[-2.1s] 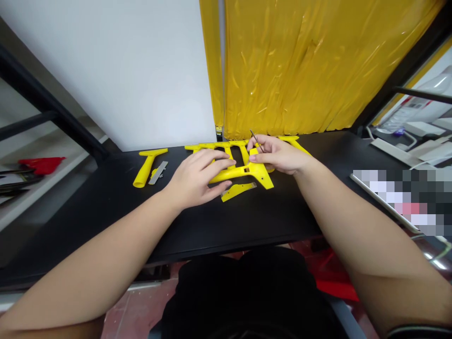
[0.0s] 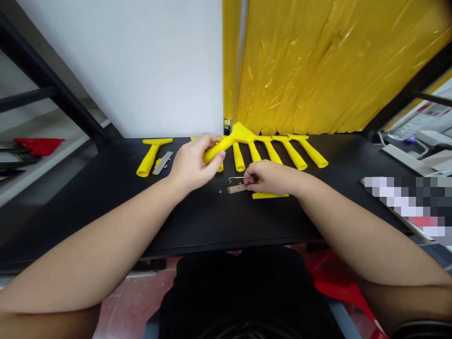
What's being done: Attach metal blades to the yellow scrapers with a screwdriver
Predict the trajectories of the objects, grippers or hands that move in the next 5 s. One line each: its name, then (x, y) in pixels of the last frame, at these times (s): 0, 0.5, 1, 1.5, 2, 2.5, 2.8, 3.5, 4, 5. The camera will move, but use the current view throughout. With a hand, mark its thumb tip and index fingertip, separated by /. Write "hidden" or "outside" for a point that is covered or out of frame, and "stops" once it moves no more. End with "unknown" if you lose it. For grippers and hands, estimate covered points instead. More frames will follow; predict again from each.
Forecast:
yellow scraper handle: (226, 143) (225, 144) (226, 144) (228, 147) (230, 161) (226, 139) (216, 157) (228, 167) stops
metal scraper blade: (238, 188) (237, 190) (218, 237) (251, 203) (256, 151) (259, 145) (260, 145) (262, 147) (259, 150) (263, 153)
small screwdriver: (242, 178) (242, 185) (250, 172) (260, 158) (271, 141) (278, 132) (272, 135) stops
left hand: (222, 155)/(221, 144) (221, 155)/(221, 144) (222, 155)/(221, 145) (223, 157)/(223, 147) (224, 166)/(227, 157) (215, 151)/(220, 136) (223, 152)/(222, 142) (232, 174)/(232, 163) stops
right hand: (252, 188)/(249, 188) (249, 192)/(246, 196) (231, 257)/(230, 232) (249, 206)/(249, 204) (256, 162)/(258, 156) (257, 153)/(260, 144) (256, 152)/(265, 148) (258, 156)/(269, 151) (256, 156)/(265, 151) (258, 158)/(262, 144)

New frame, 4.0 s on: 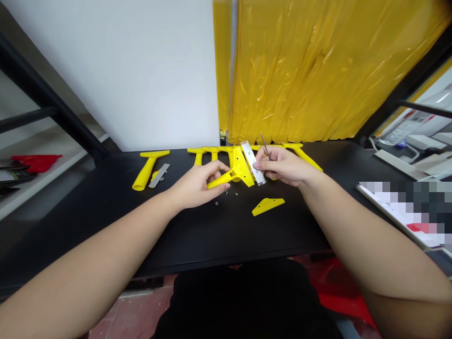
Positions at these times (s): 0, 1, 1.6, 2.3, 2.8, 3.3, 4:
metal scraper blade: (253, 163) (257, 166) (257, 165) (253, 154) (242, 171) (246, 168) (247, 173)
small screwdriver: (266, 148) (265, 147) (266, 144) (280, 137) (255, 158) (253, 157) (252, 162)
right hand: (251, 168)/(260, 163) (254, 170)/(257, 155) (253, 164)/(257, 152) (265, 155)/(266, 143) (246, 175)/(252, 173) (245, 173)/(250, 174) (246, 179)/(251, 177)

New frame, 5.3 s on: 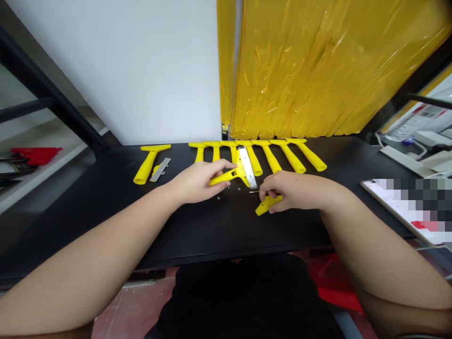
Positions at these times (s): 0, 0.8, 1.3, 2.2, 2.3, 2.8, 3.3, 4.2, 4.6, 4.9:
metal scraper blade: (247, 168) (251, 180) (255, 176) stops
yellow clamp plate: (268, 202) (253, 171) (251, 173) (249, 174) stops
left hand: (228, 184)/(235, 169) (230, 188)/(238, 172) (231, 189)/(239, 174) (229, 188)/(244, 180) (229, 188)/(244, 180) (229, 188)/(240, 180) (229, 189)/(244, 180) (227, 188)/(239, 179) stops
right hand: (272, 210)/(264, 204) (249, 171)/(257, 166) (249, 174)/(255, 168) (247, 175)/(253, 172) (249, 173)/(252, 171) (249, 176)/(254, 171) (249, 178)/(256, 172) (249, 181)/(247, 175) (249, 180)/(250, 173) (248, 180)/(252, 171)

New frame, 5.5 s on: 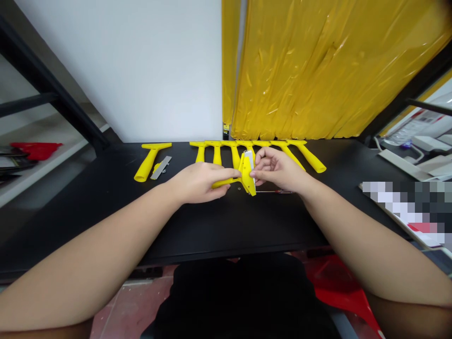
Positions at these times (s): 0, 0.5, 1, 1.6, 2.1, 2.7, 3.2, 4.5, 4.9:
yellow scraper handle: (227, 182) (227, 181) (227, 181) (228, 182) (229, 182) (234, 176) (235, 172) (234, 160) (236, 162)
metal scraper blade: (253, 170) (252, 172) (253, 173) (254, 174) (256, 175) (257, 171) (256, 169) (251, 157) (253, 158)
yellow clamp plate: (247, 174) (246, 174) (247, 174) (248, 174) (250, 174) (251, 171) (250, 168) (245, 158) (248, 158)
left hand: (227, 185)/(239, 177) (227, 186)/(238, 176) (227, 185)/(239, 175) (227, 186)/(241, 178) (229, 186)/(243, 177) (231, 181)/(243, 173) (229, 178)/(243, 171) (228, 171)/(241, 162) (228, 173)/(244, 164)
right hand: (249, 181)/(256, 165) (248, 180)/(256, 169) (247, 178)/(249, 171) (244, 176)/(248, 174) (242, 176)/(245, 177) (241, 171)/(244, 170) (243, 166)/(248, 169) (251, 166)/(254, 167) (243, 173)/(257, 161)

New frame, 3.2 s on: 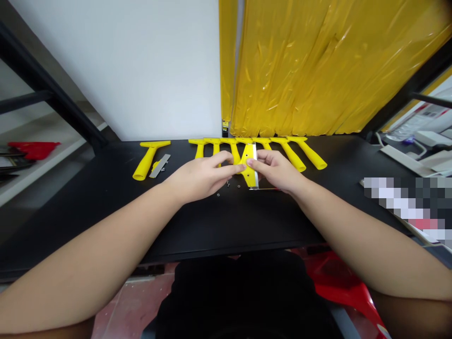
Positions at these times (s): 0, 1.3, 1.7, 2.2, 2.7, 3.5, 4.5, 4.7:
yellow scraper handle: (234, 169) (234, 158) (235, 159) (234, 162) (232, 162) (217, 150) (230, 171) (229, 168)
metal scraper blade: (256, 167) (250, 154) (253, 155) (252, 159) (252, 158) (236, 149) (255, 172) (255, 169)
yellow clamp plate: (249, 166) (244, 155) (247, 155) (245, 160) (245, 159) (229, 149) (249, 172) (248, 168)
left hand: (229, 175)/(243, 168) (227, 168)/(241, 159) (228, 170)/(244, 162) (226, 174)/(241, 165) (224, 173)/(244, 170) (211, 163)/(229, 161) (227, 179)/(247, 180) (226, 178)/(245, 177)
right hand: (243, 163)/(247, 167) (251, 164)/(254, 164) (243, 170)/(257, 158) (243, 172)/(253, 156) (245, 163)/(254, 158) (224, 206)/(224, 209) (246, 156)/(253, 147) (249, 153)/(250, 147)

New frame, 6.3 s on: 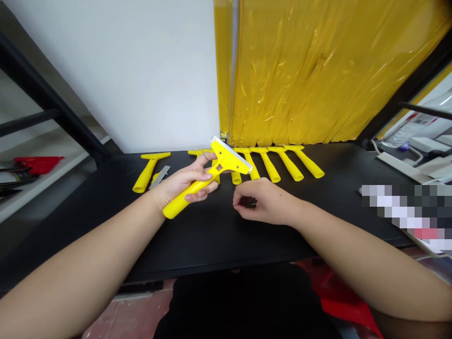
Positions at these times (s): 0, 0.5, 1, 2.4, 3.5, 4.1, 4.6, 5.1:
yellow scraper handle: (199, 185) (203, 189) (210, 194) (210, 186) stops
metal scraper blade: (233, 153) (234, 153) (241, 159) (229, 150) stops
small screwdriver: (270, 200) (270, 200) (270, 200) (257, 169) (256, 170) (257, 165) stops
left hand: (213, 179)/(216, 159) (219, 182)/(219, 163) (228, 189)/(225, 170) (225, 176)/(218, 160) stops
right hand: (240, 207)/(239, 211) (248, 175)/(246, 176) (244, 177)/(251, 170) (265, 177)/(267, 176) (262, 179)/(266, 176) (261, 169)/(267, 170) (258, 163)/(263, 169) (258, 160)/(263, 173)

